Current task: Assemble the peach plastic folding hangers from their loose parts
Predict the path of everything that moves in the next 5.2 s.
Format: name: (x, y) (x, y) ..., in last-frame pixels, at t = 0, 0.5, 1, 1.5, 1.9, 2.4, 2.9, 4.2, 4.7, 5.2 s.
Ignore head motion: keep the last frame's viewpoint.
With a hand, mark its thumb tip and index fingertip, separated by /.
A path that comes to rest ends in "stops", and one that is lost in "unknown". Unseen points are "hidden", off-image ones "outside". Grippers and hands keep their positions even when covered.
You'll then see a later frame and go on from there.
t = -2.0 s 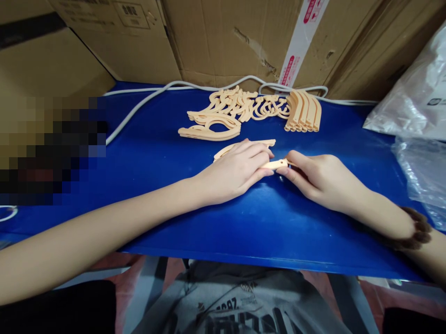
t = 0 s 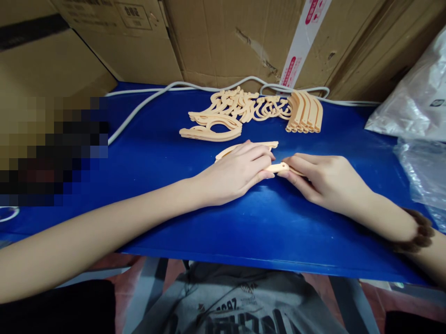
peach folding hanger: (272, 163) (272, 164) (272, 165) (272, 165) (272, 166) (272, 169) (272, 169) (272, 172) (263, 182) (264, 176)
right hand: (283, 173)/(285, 175) (283, 173)/(279, 169) (284, 173)/(277, 167) (284, 173)/(282, 169) (282, 174)/(281, 172) (280, 178)/(281, 179) (282, 178)/(283, 181) (283, 181)/(287, 183) (272, 211)/(297, 197) (275, 189)/(281, 180)

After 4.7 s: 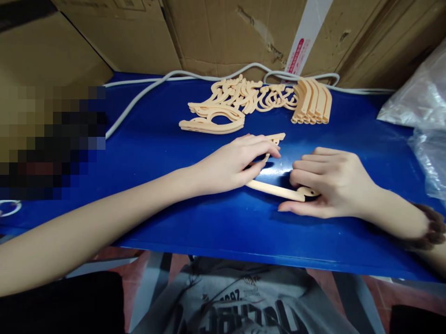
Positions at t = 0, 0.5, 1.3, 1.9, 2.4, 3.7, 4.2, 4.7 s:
peach folding hanger: (268, 176) (269, 170) (271, 164) (268, 168) (266, 169) (265, 163) (266, 162) (272, 166)
left hand: (265, 162)/(279, 162) (268, 161)/(278, 155) (266, 166)/(274, 162) (267, 165)/(272, 156) (266, 160)/(265, 152) (251, 152)/(266, 159) (252, 148)/(269, 156) (258, 152)/(269, 149)
right hand: (278, 206)/(304, 192) (281, 183)/(287, 174) (283, 178)/(292, 176) (279, 188)/(282, 179) (274, 201)/(281, 182) (289, 175)/(283, 176) (288, 168)/(288, 166) (286, 167)/(290, 157)

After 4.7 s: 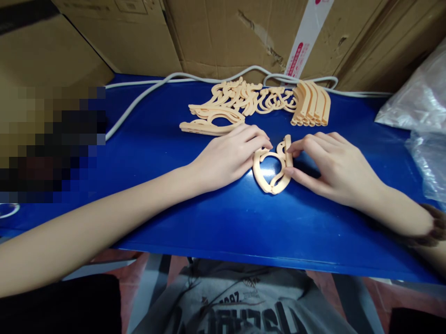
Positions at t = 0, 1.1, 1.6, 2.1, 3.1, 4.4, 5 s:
peach folding hanger: (272, 168) (272, 166) (273, 160) (274, 145) (272, 148) (211, 115) (212, 114)
left hand: (258, 153)/(269, 151) (267, 178)/(273, 151) (271, 177)/(278, 144) (268, 167)/(281, 126) (268, 173)/(284, 129) (206, 129)/(209, 100) (211, 131)/(214, 100)
right hand: (285, 169)/(289, 159) (281, 196)/(273, 170) (294, 157)/(286, 144) (305, 138)/(304, 151) (299, 142)/(312, 160) (287, 168)/(279, 157) (286, 171)/(279, 155)

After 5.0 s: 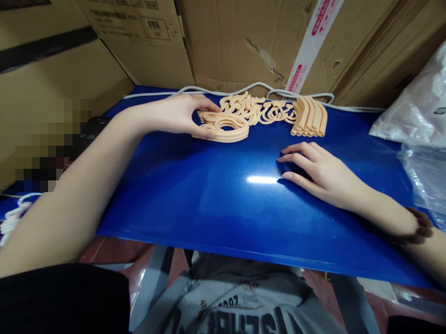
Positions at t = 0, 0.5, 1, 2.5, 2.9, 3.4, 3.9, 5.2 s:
left hand: (219, 138)/(222, 112) (219, 139)/(222, 112) (220, 139)/(221, 111) (220, 138)/(221, 110) (218, 139)/(220, 108) (263, 182)/(275, 160) (265, 175)/(274, 163) (264, 174)/(274, 163)
right hand: (285, 176)/(279, 162) (284, 177)/(278, 162) (283, 176)/(277, 162) (283, 177)/(277, 163) (284, 177)/(278, 162) (284, 176)/(279, 160) (286, 172)/(281, 158) (301, 106)/(330, 102)

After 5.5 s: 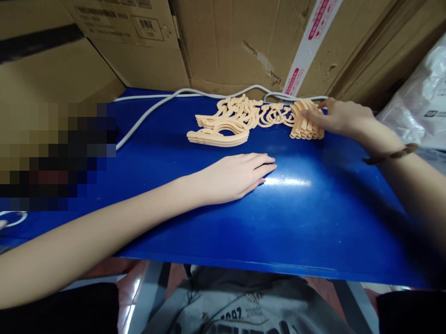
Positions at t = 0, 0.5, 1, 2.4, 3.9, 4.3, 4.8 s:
curved peach hanger arm: hidden hidden (320, 114) (252, 232) (277, 171) (278, 171) (285, 173)
curved peach hanger arm: hidden hidden (314, 113) (285, 185) (275, 167) (276, 168) (282, 166)
left hand: (266, 180)/(275, 168) (264, 180)/(275, 168) (264, 179)/(274, 168) (265, 175)/(266, 172) (260, 171)/(267, 170) (264, 176)/(271, 171) (267, 177)/(273, 172)
right hand: (298, 112)/(322, 109) (308, 109)/(323, 107) (312, 110)/(323, 108) (266, 235)/(266, 225) (281, 173)/(278, 170) (281, 175)/(280, 172) (292, 119)/(299, 119)

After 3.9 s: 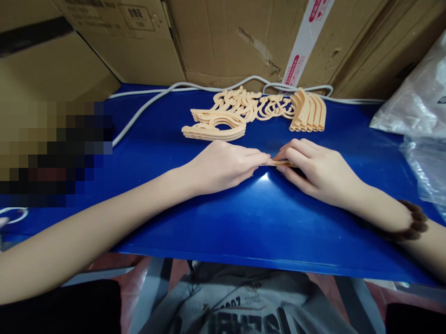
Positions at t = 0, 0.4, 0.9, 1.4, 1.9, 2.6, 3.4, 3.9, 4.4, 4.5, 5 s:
curved peach hanger arm: (276, 164) (277, 165) (284, 166) (285, 167) (286, 169) (287, 169) (287, 169) (289, 180) (295, 189) (276, 179) (256, 162)
curved peach hanger arm: (273, 161) (274, 161) (280, 159) (280, 160) (281, 162) (285, 164) stops
peach hanger hook: hidden hidden hidden (282, 103) (304, 58) (314, 132) (299, 133) (301, 135) (300, 134) (300, 135) (294, 141)
left hand: (257, 165)/(265, 164) (262, 170)/(269, 165) (265, 172)/(272, 166) (265, 172)/(272, 167) (266, 173)/(274, 167) (267, 178)/(275, 164) (265, 176)/(265, 169) (264, 175)/(257, 173) (278, 152)/(275, 150) (277, 147)/(278, 146) (276, 143)/(278, 158)
right hand: (280, 167)/(277, 164) (280, 169)/(279, 165) (292, 110)/(300, 110) (271, 102)/(291, 107) (308, 69)/(305, 68) (311, 128)/(301, 126) (297, 137)/(299, 140) (294, 141)/(300, 144) (295, 142)/(299, 144) (295, 142)/(299, 145) (291, 143)/(291, 147)

